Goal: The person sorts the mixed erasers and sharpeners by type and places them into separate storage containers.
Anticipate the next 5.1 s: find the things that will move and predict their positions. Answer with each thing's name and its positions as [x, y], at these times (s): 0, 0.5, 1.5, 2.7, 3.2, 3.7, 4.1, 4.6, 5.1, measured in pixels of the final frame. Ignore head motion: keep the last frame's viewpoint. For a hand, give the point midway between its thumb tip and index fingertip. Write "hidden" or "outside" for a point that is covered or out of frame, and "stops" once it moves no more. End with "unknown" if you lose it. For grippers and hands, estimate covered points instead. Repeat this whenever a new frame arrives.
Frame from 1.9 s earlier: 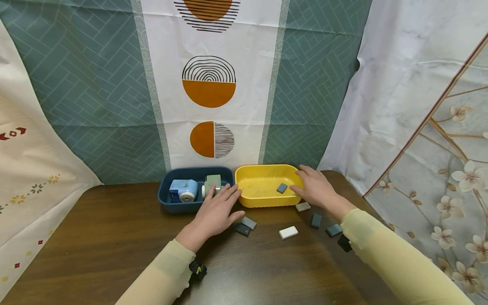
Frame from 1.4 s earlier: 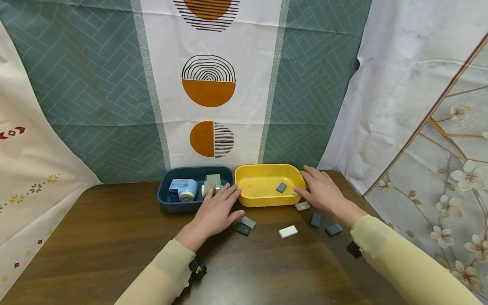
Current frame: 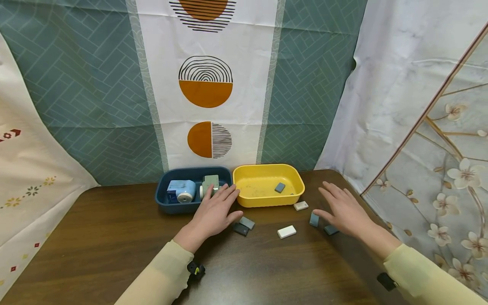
blue-gray eraser: [331, 230] [331, 230] [331, 230] [332, 228] [333, 228] [332, 228] [333, 228] [332, 220] [326, 212]
right hand: [315, 200] [321, 208] [327, 225] [331, 231] [329, 231] [329, 231] [330, 231] [328, 223] [324, 215]

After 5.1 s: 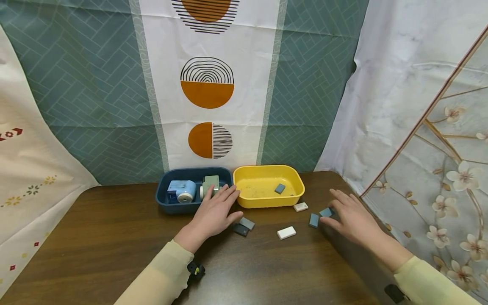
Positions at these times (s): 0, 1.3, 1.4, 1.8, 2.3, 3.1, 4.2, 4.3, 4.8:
blue-gray eraser: [326, 213] [311, 197] [309, 195] [299, 188] [294, 184] [291, 182] [286, 184] stops
right hand: [324, 216] [309, 199] [307, 198] [298, 191] [292, 186] [289, 184] [285, 186] stops

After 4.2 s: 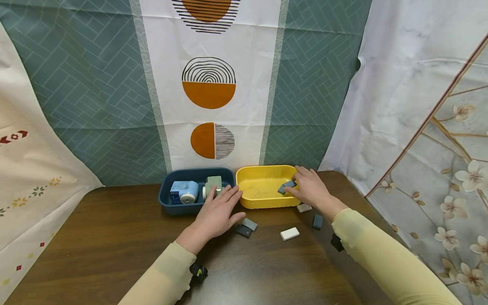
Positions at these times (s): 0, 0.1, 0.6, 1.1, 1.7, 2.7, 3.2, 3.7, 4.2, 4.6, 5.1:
right hand: [288, 187] [288, 187] [287, 187] [288, 185] [289, 181] [300, 191] [312, 200] [317, 210] [317, 217] [317, 221] [316, 223]

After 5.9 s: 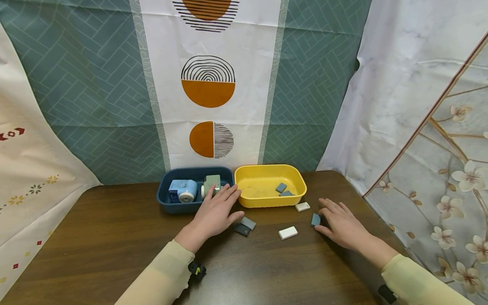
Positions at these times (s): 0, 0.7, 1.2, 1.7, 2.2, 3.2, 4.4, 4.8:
blue-gray eraser: [316, 219] [316, 216] [316, 210] [314, 204] [307, 199] [297, 190] [289, 183] [288, 182]
right hand: [316, 223] [317, 220] [317, 213] [314, 207] [308, 202] [298, 193] [290, 185] [288, 184]

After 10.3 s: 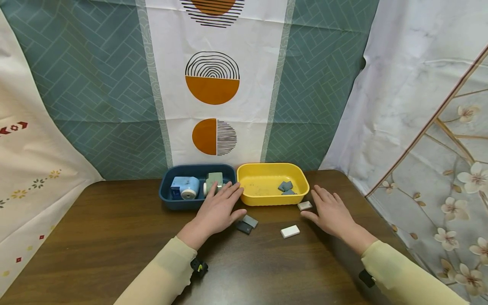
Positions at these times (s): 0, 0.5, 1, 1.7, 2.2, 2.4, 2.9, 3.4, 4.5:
white eraser: [305, 205] [305, 205] [305, 205] [304, 205] [304, 205] [304, 205] [304, 206] [310, 208] [320, 202]
right hand: [306, 202] [306, 204] [305, 205] [304, 208] [303, 207] [303, 207] [304, 207] [310, 210] [319, 205]

